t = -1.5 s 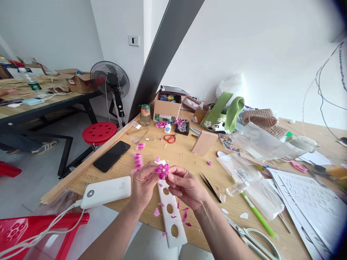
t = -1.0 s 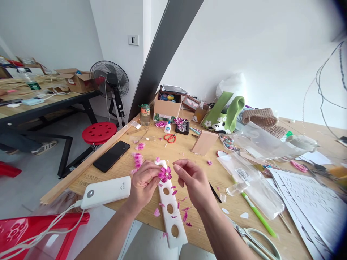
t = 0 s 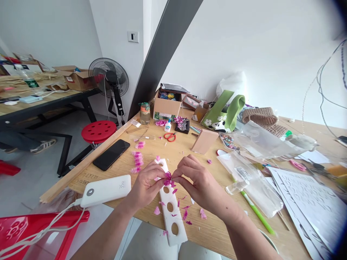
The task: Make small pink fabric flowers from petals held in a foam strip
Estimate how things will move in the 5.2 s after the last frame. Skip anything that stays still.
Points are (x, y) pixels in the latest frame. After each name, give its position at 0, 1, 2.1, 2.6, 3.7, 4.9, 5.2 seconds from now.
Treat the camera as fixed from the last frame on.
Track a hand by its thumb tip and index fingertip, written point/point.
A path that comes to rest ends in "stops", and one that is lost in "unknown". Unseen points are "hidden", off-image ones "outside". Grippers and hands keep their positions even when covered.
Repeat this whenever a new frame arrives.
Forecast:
pink fabric flower: (169, 179) (169, 184) (165, 179) (163, 181) (158, 165) (164, 163) (163, 168)
left hand: (168, 179)/(170, 182) (169, 183)/(171, 189) (165, 180)/(166, 181) (164, 182)/(162, 186) (157, 168)/(156, 165) (161, 166)/(161, 163) (164, 171)/(163, 168)
right hand: (177, 176)/(173, 182) (174, 181)/(174, 186) (179, 171)/(179, 174) (172, 174)/(173, 182) (169, 168)/(168, 172) (159, 174)/(160, 174) (159, 178)/(160, 178)

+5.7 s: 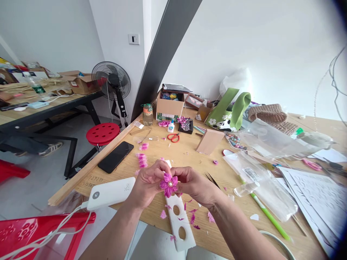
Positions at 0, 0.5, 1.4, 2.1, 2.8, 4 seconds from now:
pink fabric flower: (170, 184) (163, 184) (161, 180) (162, 183) (163, 183) (162, 178)
left hand: (170, 183)/(169, 186) (164, 182)/(163, 187) (164, 181)/(163, 185) (165, 185)/(165, 185) (163, 184)/(164, 188) (162, 179)/(162, 183)
right hand: (167, 190)/(168, 189) (172, 178)/(170, 184) (177, 170)/(174, 170) (177, 180)/(168, 176) (175, 180)/(169, 181) (169, 184)/(167, 184)

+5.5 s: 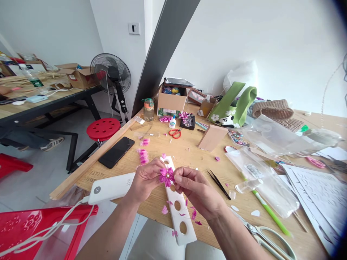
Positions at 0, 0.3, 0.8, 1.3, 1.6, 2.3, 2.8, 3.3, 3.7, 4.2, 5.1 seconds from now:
pink fabric flower: (167, 176) (168, 178) (167, 176) (167, 176) (172, 185) (172, 185) (170, 183) (167, 177) (167, 176) (167, 170) (160, 159)
left hand: (168, 177)/(169, 179) (168, 178)/(170, 181) (168, 177)/(169, 178) (168, 177)/(168, 181) (172, 186)/(174, 187) (171, 184)/(172, 187) (171, 184)/(173, 183) (167, 178)/(170, 178) (168, 177)/(170, 176) (167, 173)/(169, 170) (163, 163)/(161, 158)
right hand: (174, 178)/(177, 183) (173, 179)/(178, 184) (175, 179)/(176, 183) (179, 169)/(176, 178) (174, 170)/(178, 181) (170, 172)/(175, 178) (173, 173)/(176, 181) (174, 185)/(174, 185) (174, 181)/(174, 183) (170, 182)/(170, 180) (172, 159)/(174, 164)

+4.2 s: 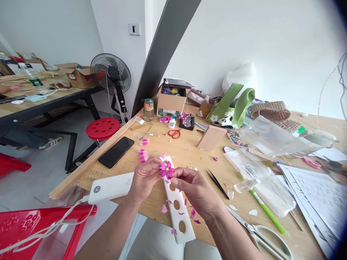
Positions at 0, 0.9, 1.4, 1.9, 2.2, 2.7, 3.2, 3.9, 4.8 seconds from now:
pink fabric flower: (167, 170) (160, 158) (164, 163) (165, 163) (157, 157) (159, 156) (167, 150) (192, 130) (181, 132)
left hand: (167, 172)/(168, 169) (162, 162)/(160, 157) (165, 166)/(162, 162) (167, 168)/(163, 162) (160, 160)/(157, 156) (162, 159)/(159, 156) (156, 156)/(159, 153) (148, 172)/(147, 162) (152, 184)/(156, 176)
right hand: (170, 181)/(170, 179) (172, 159)/(174, 164) (176, 159)/(173, 166) (171, 170)/(170, 170) (170, 164)/(170, 163) (161, 164)/(162, 165) (163, 158)/(165, 159) (190, 135)/(192, 137) (180, 137)/(180, 136)

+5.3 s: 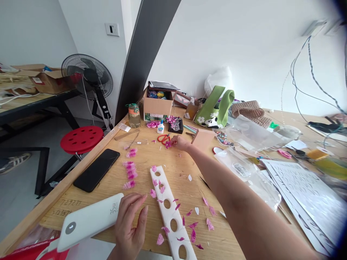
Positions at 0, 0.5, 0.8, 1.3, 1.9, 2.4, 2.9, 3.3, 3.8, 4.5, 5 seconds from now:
left hand: (143, 208)/(147, 198) (143, 208)/(148, 198) (143, 208)/(148, 199) (143, 208)/(149, 199) (143, 207)/(148, 198) (142, 209)/(146, 199) (140, 222)/(139, 212) (139, 226)/(134, 213) (139, 241)/(134, 225) (156, 253)/(153, 243) (155, 246)/(155, 241)

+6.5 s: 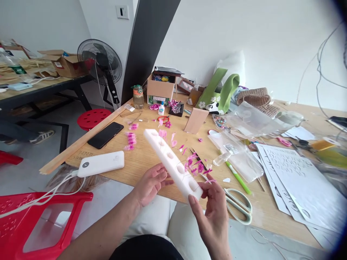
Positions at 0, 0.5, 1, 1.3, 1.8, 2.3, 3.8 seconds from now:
white foam strip with holes and petals: (173, 164) (162, 151) (149, 154) (149, 155) (149, 155) (148, 156) (144, 154)
left hand: (167, 172)/(173, 166) (170, 158)/(169, 152) (171, 163)/(165, 152) (171, 164)/(164, 153) (172, 164)/(164, 152) (173, 165)/(166, 154) (168, 160)/(159, 145)
right hand: (192, 194)/(209, 175) (196, 178)/(205, 165) (211, 164)/(206, 166) (207, 161)/(204, 165) (206, 162)/(203, 166) (207, 161)/(203, 165) (219, 165)/(216, 164)

